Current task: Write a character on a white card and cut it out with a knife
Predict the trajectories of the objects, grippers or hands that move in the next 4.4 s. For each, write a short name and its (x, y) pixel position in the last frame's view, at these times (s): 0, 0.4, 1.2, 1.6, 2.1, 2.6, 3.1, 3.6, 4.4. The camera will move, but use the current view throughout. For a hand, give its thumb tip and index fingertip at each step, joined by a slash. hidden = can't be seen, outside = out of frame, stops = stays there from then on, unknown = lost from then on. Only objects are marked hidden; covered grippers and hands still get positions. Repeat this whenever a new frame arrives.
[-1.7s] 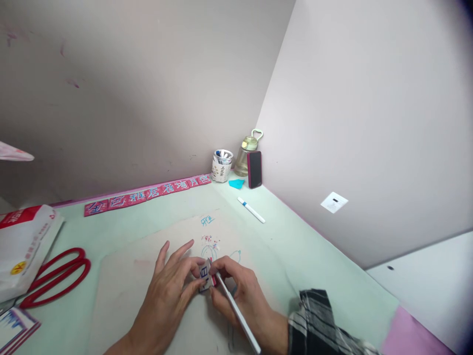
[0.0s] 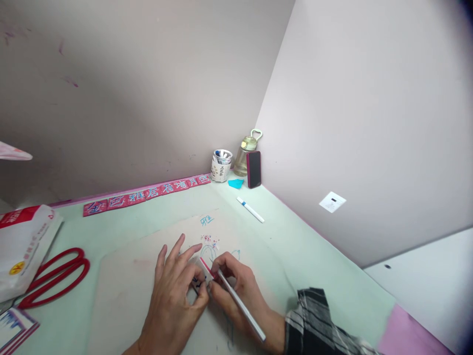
silver craft knife: (241, 304) (246, 291) (236, 314) (239, 298) (246, 280) (249, 291) (249, 298) stops
left hand: (197, 278)/(202, 284) (197, 276)/(200, 281) (198, 276)/(204, 277) (198, 277)/(204, 277) (197, 274)/(195, 274) (201, 271)/(194, 268) (203, 270)/(196, 271) (206, 269)/(193, 277) (202, 273)/(199, 282)
right hand: (214, 285)/(217, 281) (219, 276)/(223, 270) (216, 284)/(212, 285) (210, 282)/(215, 278) (219, 263)/(226, 261) (215, 272)/(220, 269) (212, 280)/(218, 277) (214, 278)/(219, 277) (214, 277)/(220, 274)

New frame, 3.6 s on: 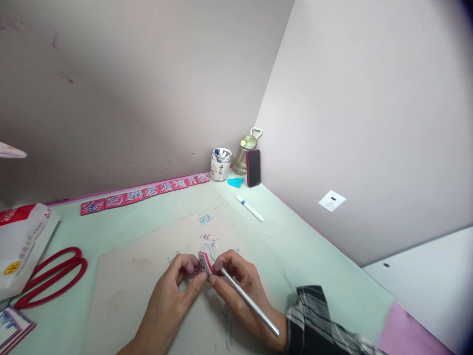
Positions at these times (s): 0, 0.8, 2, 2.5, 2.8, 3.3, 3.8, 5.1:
white card with blue character: (205, 265) (205, 263) (208, 252) (212, 247) (204, 266) (206, 266) (211, 273) (210, 275)
silver craft knife: (248, 299) (249, 298) (254, 265) (256, 261) (241, 269) (248, 267) (248, 257) (241, 279)
left hand: (204, 268)/(192, 276) (201, 272)/(198, 281) (193, 264)/(185, 271) (189, 260)/(183, 262) (191, 266)/(184, 249) (194, 280)/(196, 250) (195, 283)/(199, 249) (198, 282)/(205, 258)
right hand: (213, 278)/(218, 276) (213, 276)/(219, 273) (222, 254)/(229, 250) (225, 249)/(231, 247) (216, 261)/(220, 260) (224, 251)/(224, 252) (221, 252)/(222, 267) (213, 274)/(222, 282)

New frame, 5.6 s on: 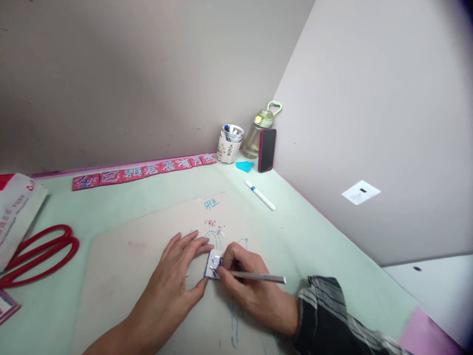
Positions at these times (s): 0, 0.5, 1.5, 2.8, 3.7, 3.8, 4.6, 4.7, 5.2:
silver craft knife: (252, 276) (262, 268) (262, 274) (264, 285) (264, 287) (264, 287) (263, 292) (263, 292) (264, 296)
left hand: (199, 271)/(209, 245) (203, 274)/(202, 242) (203, 271)/(205, 253) (204, 272)/(204, 257) stops
right hand: (221, 267)/(231, 276) (230, 261)/(240, 271) (233, 264)/(242, 271) (231, 266)/(241, 276) (232, 266)/(240, 275) (232, 267)/(240, 276) (232, 273)/(239, 281) stops

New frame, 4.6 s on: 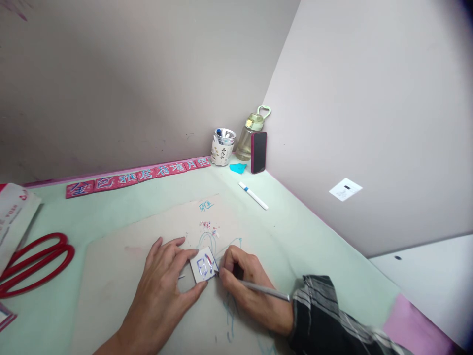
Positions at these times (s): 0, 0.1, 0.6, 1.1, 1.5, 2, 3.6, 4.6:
white card with blue character: (203, 265) (203, 265) (203, 265) (200, 276) (204, 278) (202, 272) (210, 270) (207, 268)
silver craft knife: (256, 287) (256, 287) (257, 290) (254, 286) (254, 286) (259, 266) (257, 254) (246, 267)
left hand: (198, 273)/(198, 256) (198, 274)/(198, 256) (198, 275)/(197, 258) (203, 288)/(199, 255) (205, 284)/(198, 277) (202, 280)/(198, 258) (204, 285)/(195, 254) (206, 277)/(191, 257)
right hand: (226, 271)/(233, 278) (226, 272)/(233, 278) (224, 272)/(233, 280) (224, 269)/(233, 278) (224, 269)/(232, 277) (226, 258)/(236, 264) (234, 251)/(231, 252) (218, 271)/(223, 270)

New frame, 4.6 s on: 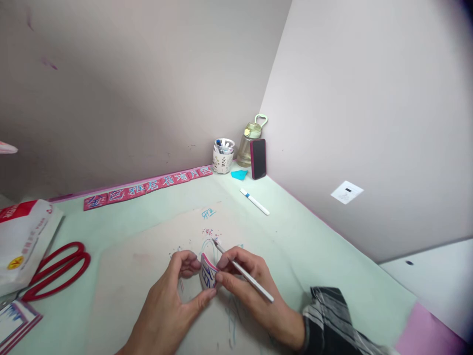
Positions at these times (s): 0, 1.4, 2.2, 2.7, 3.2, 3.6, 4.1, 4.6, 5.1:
white card with blue character: (208, 273) (207, 272) (197, 288) (204, 274) (203, 281) (201, 279) (202, 282) stops
silver craft knife: (244, 272) (241, 288) (243, 273) (246, 262) (242, 264) (249, 256) (245, 258) (244, 271) (243, 273)
left hand: (208, 283)/(194, 263) (201, 282)/(201, 290) (174, 261)/(171, 267) (178, 264)/(182, 257) (197, 291)/(207, 268) (186, 292)/(201, 251) (188, 294)/(202, 261) (196, 294)/(208, 266) (196, 291)/(210, 266)
right hand: (217, 276)/(222, 275) (214, 286)/(218, 289) (213, 279)/(222, 277) (220, 265)/(228, 262) (216, 269)/(224, 268) (231, 247)/(226, 257) (223, 257)/(230, 268) (221, 277)/(234, 278) (218, 282)/(228, 281)

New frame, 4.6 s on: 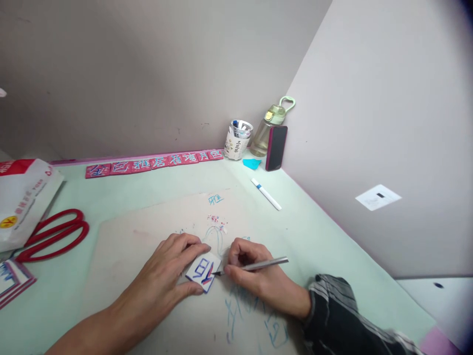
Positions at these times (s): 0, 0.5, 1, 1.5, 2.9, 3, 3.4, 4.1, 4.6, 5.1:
white card with blue character: (203, 270) (203, 271) (203, 270) (203, 271) (207, 274) (209, 277) (211, 278) (207, 274) (208, 273) (209, 278)
silver craft knife: (253, 266) (251, 268) (251, 268) (254, 273) (263, 287) (262, 287) (262, 287) (261, 285) (262, 286) (269, 300)
left hand: (195, 280)/(211, 253) (196, 278)/(213, 254) (195, 277)/(212, 254) (199, 277)/(212, 253) (206, 269)/(214, 256) (203, 264)/(219, 264) (209, 263)/(216, 275) (202, 258)/(194, 256) (199, 288)/(213, 253) (200, 295)/(215, 259)
right hand: (226, 268)/(240, 272) (222, 273)/(233, 274) (225, 274)/(238, 277) (227, 276)/(241, 278) (233, 274)/(247, 283) (232, 273)/(247, 283) (233, 274)/(247, 282) (233, 275)/(246, 281) (235, 274)/(245, 281) (237, 278)/(249, 288)

